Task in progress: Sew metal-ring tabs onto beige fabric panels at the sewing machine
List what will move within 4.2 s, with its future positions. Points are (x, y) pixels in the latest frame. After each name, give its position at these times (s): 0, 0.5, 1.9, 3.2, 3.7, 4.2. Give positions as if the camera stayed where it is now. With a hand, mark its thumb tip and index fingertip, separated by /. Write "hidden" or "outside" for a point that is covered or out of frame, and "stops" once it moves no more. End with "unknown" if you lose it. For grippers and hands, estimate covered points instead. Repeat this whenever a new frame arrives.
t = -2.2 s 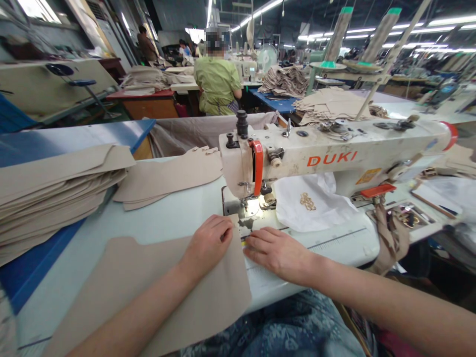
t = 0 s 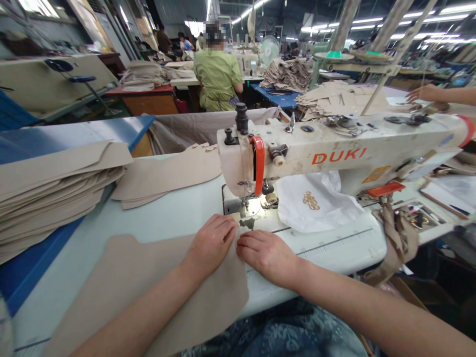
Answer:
beige fabric panel: (152, 288) (151, 290) (177, 251) (174, 255) stops
left hand: (236, 226)/(239, 232) (234, 227)/(238, 232) (243, 205)/(247, 210) (239, 224)/(247, 213) (241, 221)/(248, 212) (242, 220)/(247, 212)
right hand: (239, 256)/(240, 257) (239, 243)/(238, 241) (250, 221)/(248, 219) (249, 231)/(245, 227) stops

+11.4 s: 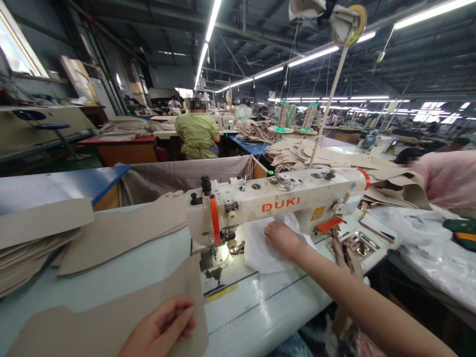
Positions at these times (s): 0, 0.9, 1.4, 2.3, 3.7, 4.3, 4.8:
small beige fabric tab: hidden (197, 305) (194, 308) (187, 320) (193, 332) (195, 330) (194, 335)
small gold metal ring: hidden (206, 299) (204, 304) (190, 315) (195, 328) (195, 328) (191, 334)
right hand: (271, 236)/(268, 239) (198, 309)/(202, 306) (208, 310)/(189, 313) (196, 318)/(178, 326) (190, 352)/(198, 333) (203, 325)/(202, 340) (196, 335)/(203, 329)

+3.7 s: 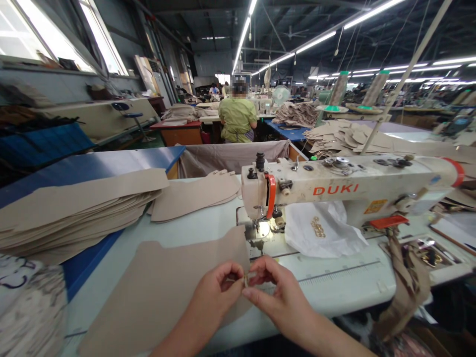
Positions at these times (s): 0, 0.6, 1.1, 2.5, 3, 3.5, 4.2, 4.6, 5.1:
beige fabric panel: (167, 290) (167, 290) (167, 290) (176, 292) (176, 292) (177, 294) (178, 291) stops
small beige fabric tab: (246, 281) (249, 279) (249, 282) (246, 252) (249, 250) (254, 248) hidden hidden hidden
small gold metal ring: (248, 278) (249, 278) (246, 281) (241, 251) hidden hidden hidden hidden hidden
left hand: (247, 282)/(244, 285) (249, 280)/(241, 282) (249, 281)/(239, 282) (243, 261)/(245, 242) (247, 250)/(250, 257) (247, 249)/(251, 257) (248, 248)/(251, 255) stops
right hand: (245, 294)/(250, 282) (255, 278)/(255, 288) (250, 283)/(254, 280) (249, 252)/(250, 253) (252, 254)/(252, 252) (257, 248)/(254, 254) (254, 279)/(255, 275) (251, 276)/(253, 278) (252, 277)/(253, 278)

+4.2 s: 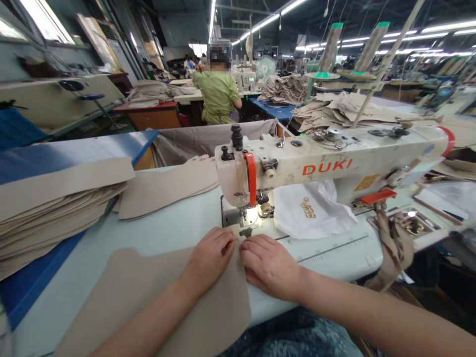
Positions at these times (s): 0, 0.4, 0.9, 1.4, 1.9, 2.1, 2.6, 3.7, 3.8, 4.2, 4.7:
beige fabric panel: (152, 297) (153, 295) (155, 292) (155, 294) (150, 297) (152, 299) (174, 268) (174, 263) (174, 263) (172, 269) (173, 265)
left hand: (232, 240)/(236, 246) (234, 239)/(237, 246) (236, 239)/(239, 245) (237, 240)/(240, 246) (234, 243)/(240, 242) (234, 243)/(241, 240) (244, 224)/(248, 222) (243, 219)/(246, 220) (243, 219)/(246, 219) (240, 222)/(246, 219) (237, 229)/(246, 220)
right hand: (241, 271)/(242, 266) (238, 269)/(240, 270) (239, 269)/(240, 270) (239, 267)/(238, 266) (238, 258)/(236, 253) (240, 256)/(238, 253) (248, 237)/(248, 235) (248, 231)/(248, 231) (248, 232)/(248, 231) (248, 237)/(246, 234) (247, 239)/(245, 236)

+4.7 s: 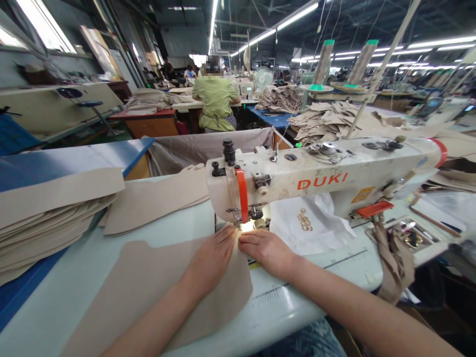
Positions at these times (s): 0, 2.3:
beige fabric panel: (160, 288) (90, 241)
left hand: (232, 244)/(241, 234) (38, 317)/(67, 273)
right hand: (242, 255)/(240, 251) (238, 292)/(226, 285)

